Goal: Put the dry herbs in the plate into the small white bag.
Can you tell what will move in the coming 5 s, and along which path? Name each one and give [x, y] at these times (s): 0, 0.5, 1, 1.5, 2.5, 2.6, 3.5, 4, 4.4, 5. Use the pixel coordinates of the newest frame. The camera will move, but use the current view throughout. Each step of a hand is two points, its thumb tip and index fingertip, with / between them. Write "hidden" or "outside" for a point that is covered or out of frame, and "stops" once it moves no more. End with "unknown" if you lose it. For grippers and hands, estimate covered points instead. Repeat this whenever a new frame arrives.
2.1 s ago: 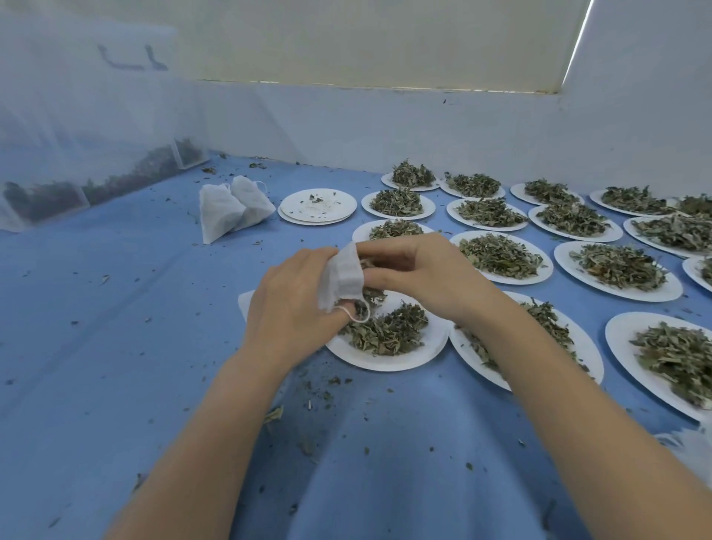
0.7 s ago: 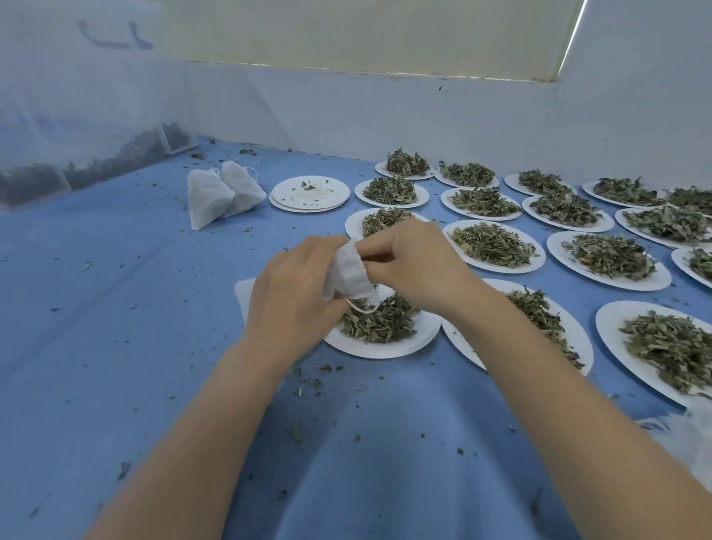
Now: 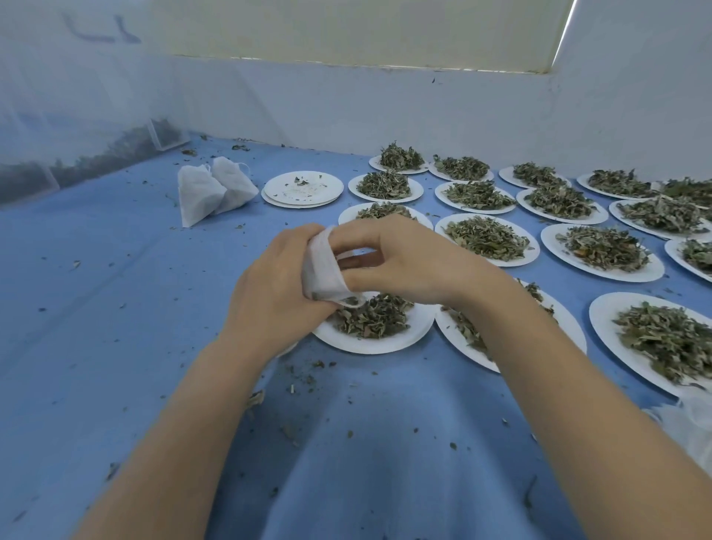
small white drawstring bag: [320, 268] [318, 270] [312, 271] [318, 279] [331, 276] [334, 282] [300, 264] [322, 279] [328, 275] [286, 256]
left hand: [352, 288]/[331, 227] [321, 288]/[317, 238] [310, 294]/[307, 245] [315, 299]/[317, 254] [348, 286]/[337, 258] [352, 290]/[343, 257] [292, 292]/[290, 254] [315, 306]/[316, 262] [339, 296]/[330, 255] [288, 280]/[280, 233]
right hand: [335, 281]/[309, 267] [335, 269]/[318, 268] [381, 321]/[368, 285] [389, 272]/[388, 277] [337, 277]/[329, 289] [341, 288]/[333, 303] [356, 317]/[342, 309] [367, 260]/[355, 256] [338, 277]/[306, 261] [351, 306]/[316, 280]

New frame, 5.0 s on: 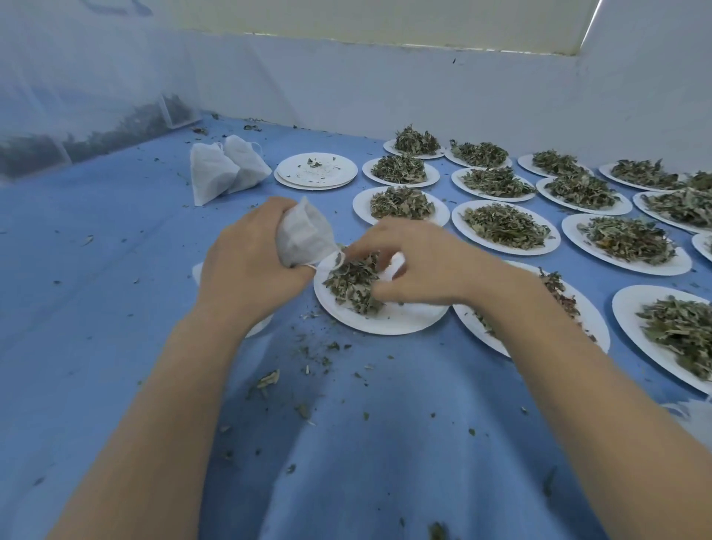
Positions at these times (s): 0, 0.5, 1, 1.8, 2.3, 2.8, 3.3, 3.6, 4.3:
small white drawstring bag: [303, 235] [308, 242] [313, 248] [341, 266] [348, 255] [348, 258] [340, 256] [342, 261] [308, 240]
left hand: [304, 260]/[296, 211] [307, 266]/[302, 217] [315, 272]/[309, 229] [335, 290]/[343, 235] [356, 276]/[345, 226] [356, 278]/[344, 240] [364, 277]/[347, 242] [379, 275]/[348, 256] [306, 265]/[297, 227]
right hand: [368, 288]/[333, 260] [370, 317]/[326, 286] [387, 311]/[350, 309] [373, 265]/[360, 266] [367, 253]/[361, 253] [365, 247]/[353, 226] [351, 266]/[332, 248] [350, 251]/[337, 247] [398, 267]/[355, 259]

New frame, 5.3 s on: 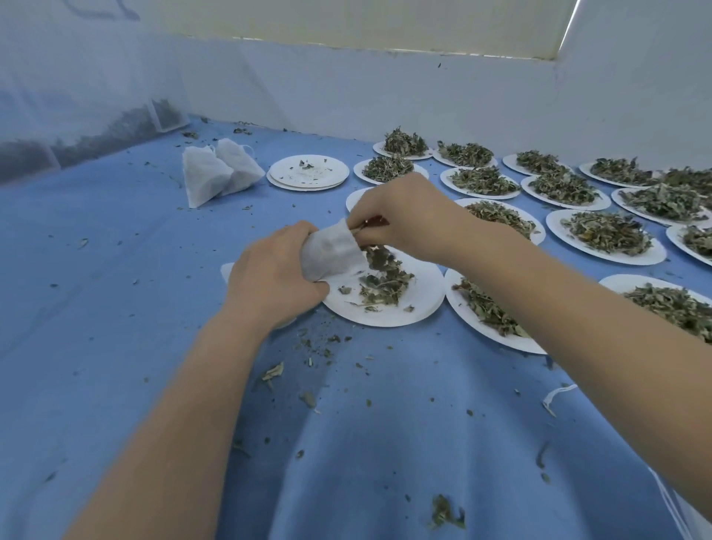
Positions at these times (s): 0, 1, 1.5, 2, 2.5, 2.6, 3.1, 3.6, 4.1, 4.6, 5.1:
small white drawstring bag: [328, 252] [343, 251] [324, 242] [315, 244] [316, 250] [316, 252] [326, 245] [317, 245] [290, 236] [293, 242] [300, 246]
left hand: [322, 280]/[317, 245] [365, 275]/[341, 238] [316, 268]/[316, 220] [307, 270]/[303, 232] [308, 272]/[303, 240] [305, 274]/[304, 241] [339, 269]/[327, 241] [336, 264]/[327, 225] [286, 259]/[281, 224] [290, 262]/[286, 230] [293, 266]/[291, 237]
right hand: [350, 235]/[341, 234] [347, 245]/[326, 238] [358, 236]/[340, 216] [358, 300]/[367, 272] [372, 287]/[362, 286] [378, 258]/[370, 254] [341, 238]/[316, 226] [318, 247]/[297, 254] [366, 257]/[333, 253] [392, 283]/[345, 292] [370, 309]/[357, 304]

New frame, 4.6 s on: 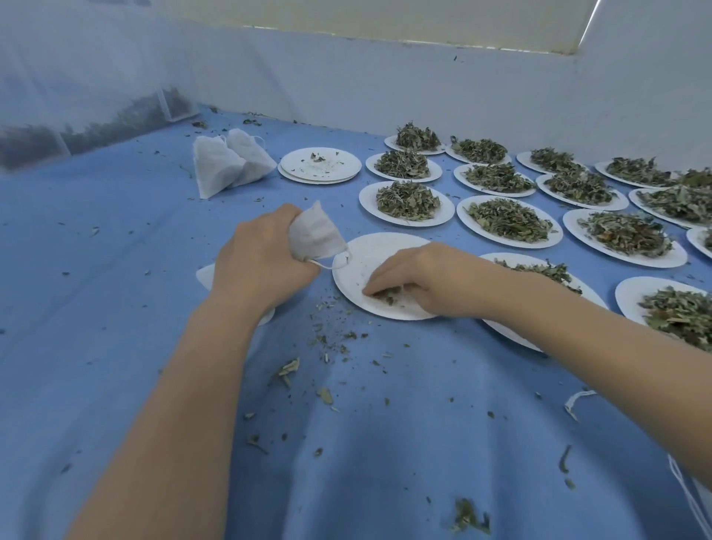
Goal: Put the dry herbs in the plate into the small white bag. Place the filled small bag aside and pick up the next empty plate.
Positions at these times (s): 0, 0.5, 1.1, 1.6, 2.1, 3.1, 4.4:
small white drawstring bag: [314, 235] [319, 239] [331, 246] [313, 234] [255, 171] [224, 145] [230, 178]
white paper plate: [387, 274] [387, 274] [387, 274] [388, 272] [338, 170] [318, 140] [360, 160]
left hand: [305, 255]/[301, 222] [308, 260]/[306, 230] [338, 269]/[326, 243] [325, 255]/[306, 225] [278, 173]/[240, 173] [261, 161]/[209, 133] outside
right hand: [409, 280]/[360, 288] [386, 306]/[372, 300] [343, 241]/[326, 223] [373, 323]/[421, 238] [324, 220]/[381, 164] [277, 176]/[318, 150] outside

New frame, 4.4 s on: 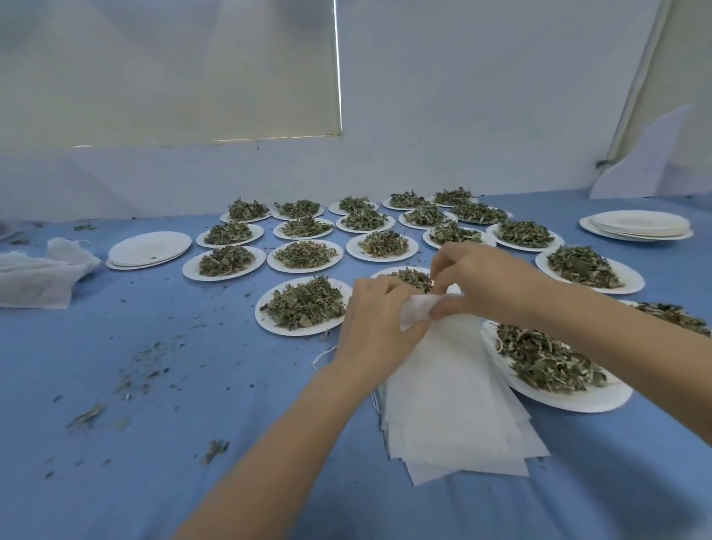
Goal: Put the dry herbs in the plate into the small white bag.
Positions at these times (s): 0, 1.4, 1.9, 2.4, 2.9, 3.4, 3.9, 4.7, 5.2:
small white drawstring bag: [443, 362] [318, 261] [288, 236] [281, 257] [242, 277] [258, 292] [273, 288] [273, 278] [272, 282]
left hand: [423, 318]/[414, 296] [314, 193]/[331, 202] [299, 243]/[297, 184] [258, 280]/[272, 228] [234, 287]/[233, 248] [253, 299]/[253, 274] [273, 302]/[270, 267] [284, 288]/[276, 257] [280, 287]/[269, 262]
right hand: [422, 312]/[426, 299] [320, 214]/[330, 223] [294, 224]/[263, 226] [279, 195]/[251, 244] [287, 258]/[287, 257] [286, 297]/[279, 287] [286, 275]/[278, 271] [272, 272]/[276, 257] [271, 278]/[262, 263]

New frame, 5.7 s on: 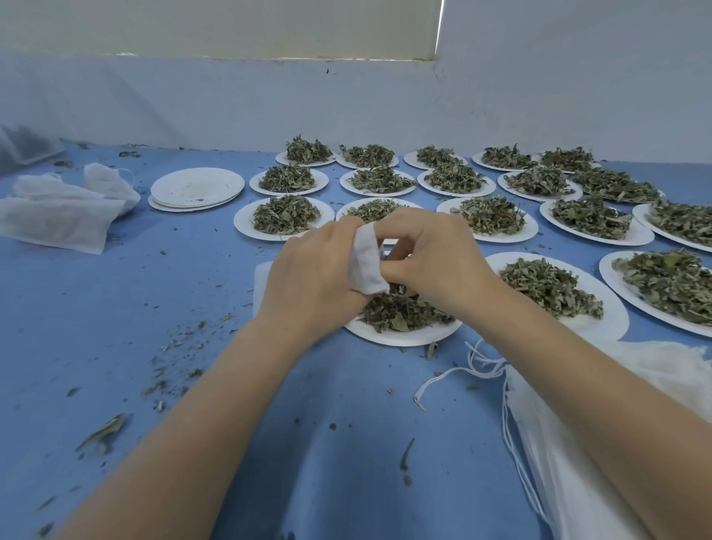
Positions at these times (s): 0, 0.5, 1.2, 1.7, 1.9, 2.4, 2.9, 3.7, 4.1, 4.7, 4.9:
small white drawstring bag: [365, 262] [365, 270] [340, 267] [339, 268] [349, 266] [353, 259] [360, 254] [364, 255] [365, 267] [366, 262] [347, 256]
left hand: [372, 275]/[358, 242] [366, 286]/[363, 242] [337, 285]/[330, 242] [334, 286]/[328, 248] [349, 283]/[343, 241] [369, 271]/[355, 229] [377, 268]/[360, 220] [352, 264]/[347, 228] [364, 265]/[360, 232] [383, 285]/[365, 220] [332, 275]/[340, 223]
right hand: [366, 267]/[352, 250] [355, 282]/[343, 279] [379, 315]/[375, 278] [400, 251]/[396, 214] [378, 255]/[381, 210] [361, 253]/[375, 207] [365, 250]/[377, 215] [364, 241]/[367, 238] [358, 273]/[346, 274] [373, 278]/[343, 260] [386, 228]/[376, 223]

